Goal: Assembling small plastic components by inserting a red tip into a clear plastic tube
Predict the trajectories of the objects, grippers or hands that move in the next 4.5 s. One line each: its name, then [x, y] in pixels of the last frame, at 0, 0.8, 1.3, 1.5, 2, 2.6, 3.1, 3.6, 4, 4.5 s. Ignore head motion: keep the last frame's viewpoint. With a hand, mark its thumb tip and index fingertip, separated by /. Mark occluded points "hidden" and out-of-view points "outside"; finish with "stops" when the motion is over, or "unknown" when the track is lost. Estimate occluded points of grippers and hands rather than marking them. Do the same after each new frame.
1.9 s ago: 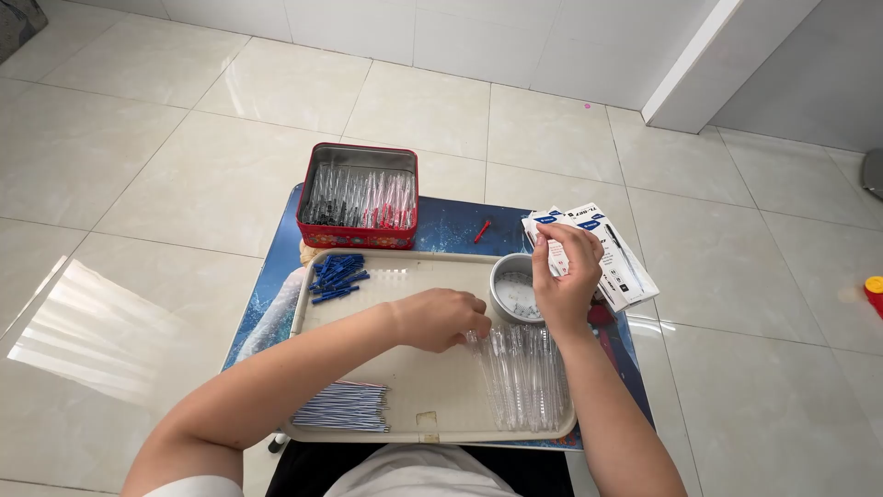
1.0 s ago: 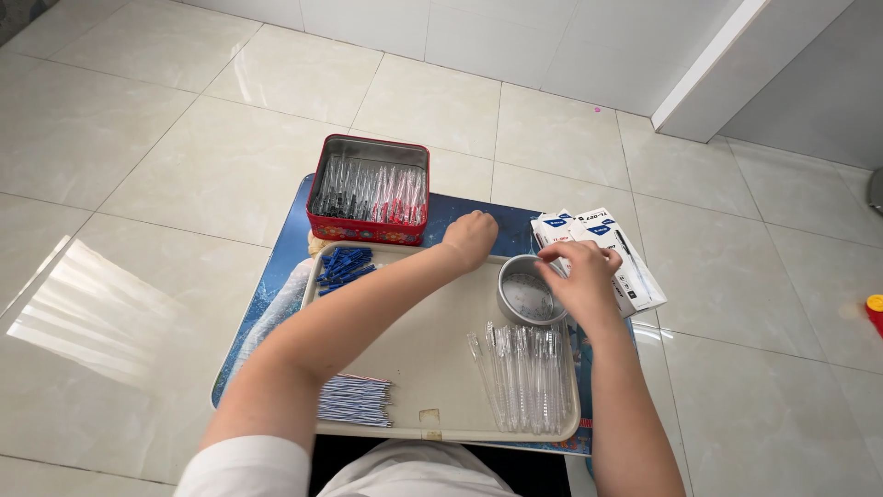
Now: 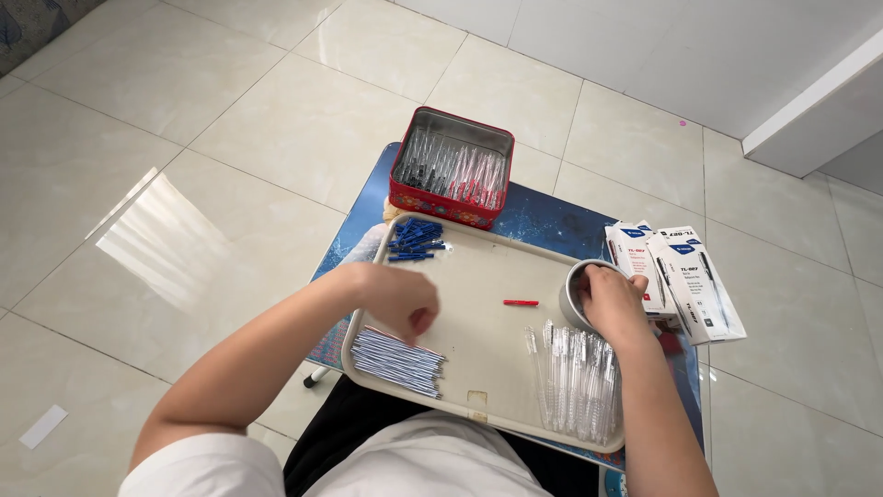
thin white pen refill: hidden [439, 301] [517, 245] [519, 253] [519, 270] [518, 259] [521, 244] [523, 242] [512, 236] [514, 245]
clear plastic pen barrel: hidden hidden hidden hidden hidden hidden [514, 331] [675, 287] [723, 290] [557, 257]
left hand: [407, 344]/[413, 332] [413, 300]/[407, 303] [489, 239]/[501, 241] [493, 246]/[505, 248] [500, 264]/[508, 267] [505, 262]/[504, 263] [512, 257]/[517, 254] [517, 244]/[521, 243] [508, 235]/[508, 235] [502, 245]/[504, 243]
right hand: [582, 293]/[582, 287] [562, 284]/[565, 259] [546, 283]/[544, 267] [546, 282]/[545, 266] [536, 285]/[531, 276] [524, 348]/[543, 329] [515, 342]/[518, 334] [662, 278]/[657, 277] [696, 264]/[693, 260] [577, 268]/[568, 258]

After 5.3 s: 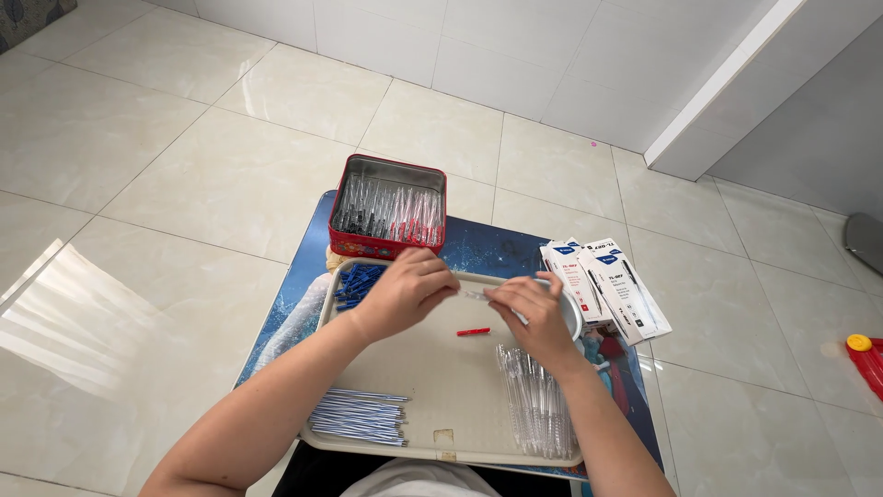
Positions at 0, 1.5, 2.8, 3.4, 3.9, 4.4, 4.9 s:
red plastic pen tip: [473, 331] [432, 332] [453, 292] [450, 299] [458, 305] [469, 300] [470, 305]
left hand: [454, 291]/[454, 290] [422, 341]/[444, 324] [448, 271]/[447, 283] [450, 283]/[442, 300] [453, 275]/[456, 295] [450, 295]/[454, 290] [453, 301]/[460, 294]
right hand: [491, 301]/[483, 297] [499, 297]/[491, 288] [480, 311]/[473, 299] stops

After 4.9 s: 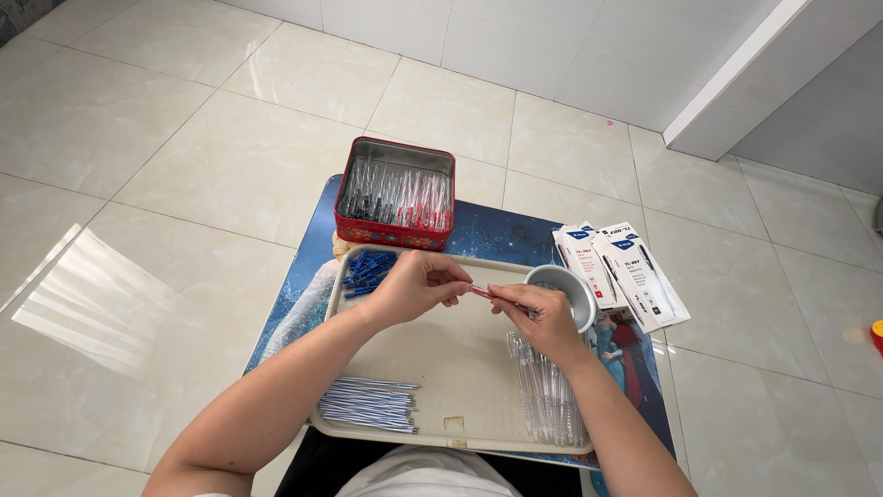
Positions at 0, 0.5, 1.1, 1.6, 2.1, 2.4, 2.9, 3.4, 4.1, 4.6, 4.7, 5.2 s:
red plastic pen tip: [481, 293] [472, 275] hidden hidden hidden hidden hidden hidden hidden hidden hidden hidden
bunch of blue pen refills: [367, 405] [367, 405] [367, 405] [367, 405] [367, 405] [367, 405] [367, 405] [366, 404] [365, 383] [369, 354] stops
left hand: [464, 290]/[471, 283] [458, 270]/[462, 263] [420, 235]/[433, 220] unknown
right hand: [495, 298]/[486, 287] [493, 298]/[492, 279] [551, 266]/[547, 249] [567, 256]/[566, 241] [563, 260]/[562, 243] [536, 323]/[533, 323] [501, 380]/[517, 384] [552, 296]/[546, 294] [560, 288]/[559, 285] [546, 294]/[543, 286] [546, 296]/[544, 286] [554, 293]/[540, 293]

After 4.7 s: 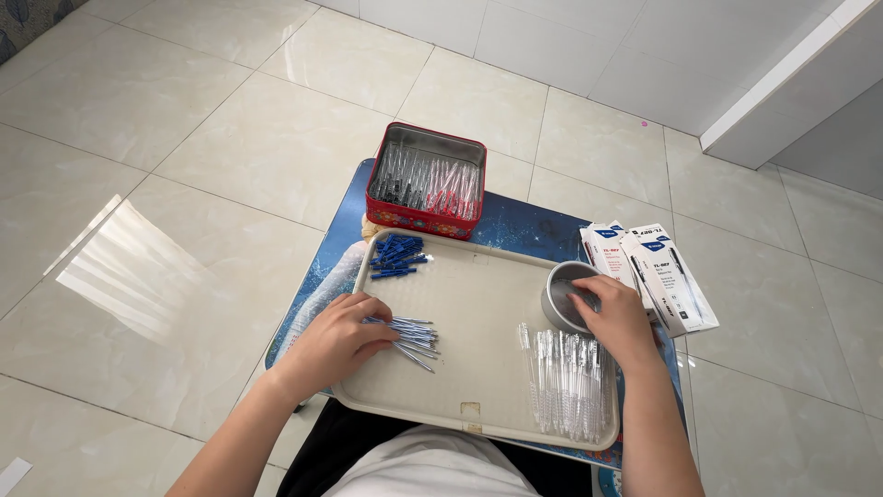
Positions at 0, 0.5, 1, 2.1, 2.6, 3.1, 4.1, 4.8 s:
clear plastic pen barrel: hidden hidden hidden [530, 362] [530, 362] [530, 362] [530, 362] [530, 316]
left hand: [390, 347]/[391, 343] [390, 345]/[390, 347] [403, 337]/[404, 336] [480, 269]/[488, 270] [485, 275]/[493, 277] [484, 275]/[492, 277] [484, 267]/[491, 269] [484, 262]/[491, 262]
right hand: [573, 294]/[571, 284] [581, 292]/[565, 291] [571, 298]/[565, 291] [564, 260]/[565, 254] [558, 263]/[560, 257] [559, 263]/[560, 257] [526, 346]/[546, 344] [532, 298]/[529, 306]

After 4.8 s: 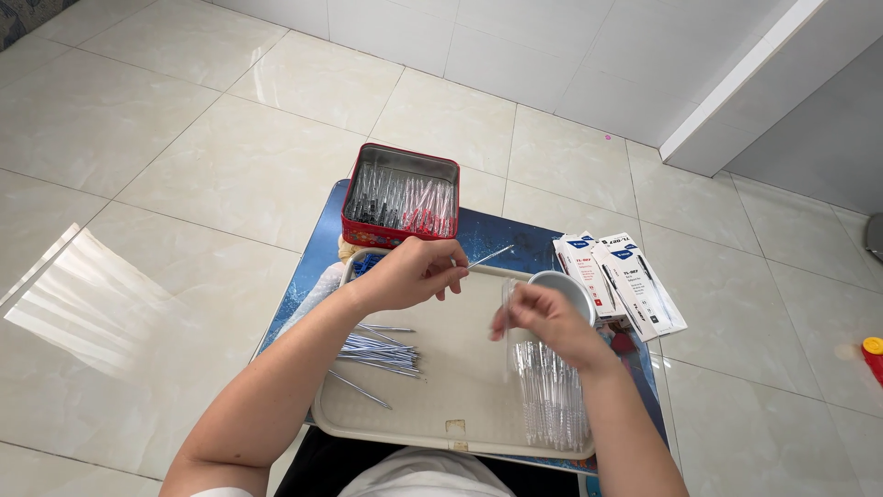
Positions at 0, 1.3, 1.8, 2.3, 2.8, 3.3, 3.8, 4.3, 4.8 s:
clear plastic pen barrel: [506, 329] [495, 270] [496, 271] [495, 272] [493, 270] [554, 262] [523, 283] [506, 286] [505, 297]
blue plastic pen tip: hidden hidden hidden hidden hidden hidden hidden [462, 269] [472, 285]
left hand: [460, 278]/[467, 277] [443, 263]/[447, 264] [442, 265]/[448, 265] [443, 268]/[451, 265] [470, 276]/[477, 254] [386, 284]/[386, 272] [389, 275]/[389, 268] [452, 274]/[457, 276] [460, 286]/[466, 286]
right hand: [508, 310]/[506, 319] [519, 279]/[510, 270] [520, 278]/[511, 269] [513, 282]/[505, 272] [513, 288]/[499, 270] [549, 268]/[542, 250] [515, 285]/[510, 265] [502, 289]/[492, 275] [496, 293]/[484, 286]

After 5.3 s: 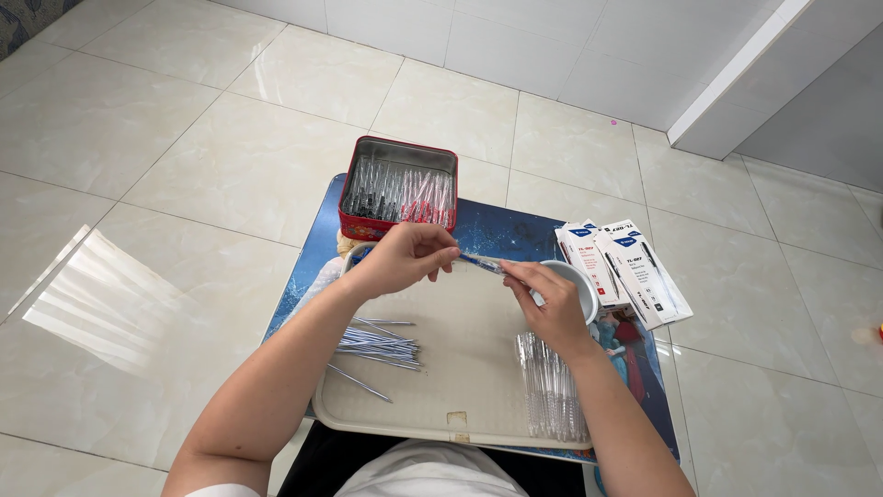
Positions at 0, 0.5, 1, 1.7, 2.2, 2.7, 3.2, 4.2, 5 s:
clear plastic pen barrel: [510, 276] [507, 287] [507, 286] [427, 173] hidden hidden hidden hidden hidden
blue plastic pen tip: [470, 260] [478, 272] [478, 271] [405, 181] hidden hidden hidden hidden hidden
blue pen refill: [382, 322] [382, 322] [382, 322] [382, 322] [382, 322] [382, 322] [382, 322] [408, 298] [460, 314]
left hand: [455, 255]/[459, 255] [461, 273]/[466, 269] [459, 269]/[464, 267] [396, 189]/[395, 187] [392, 211]/[393, 210] [405, 253]/[406, 248] [393, 342]/[391, 329] [418, 296]/[423, 296] [469, 313]/[477, 317]
right hand: [504, 279]/[495, 265] [500, 283]/[488, 273] [499, 284]/[488, 271] [510, 276]/[513, 250] [510, 278]/[509, 257] [525, 294]/[520, 282] [510, 383]/[534, 385] [539, 310]/[538, 305] [507, 279]/[508, 275]

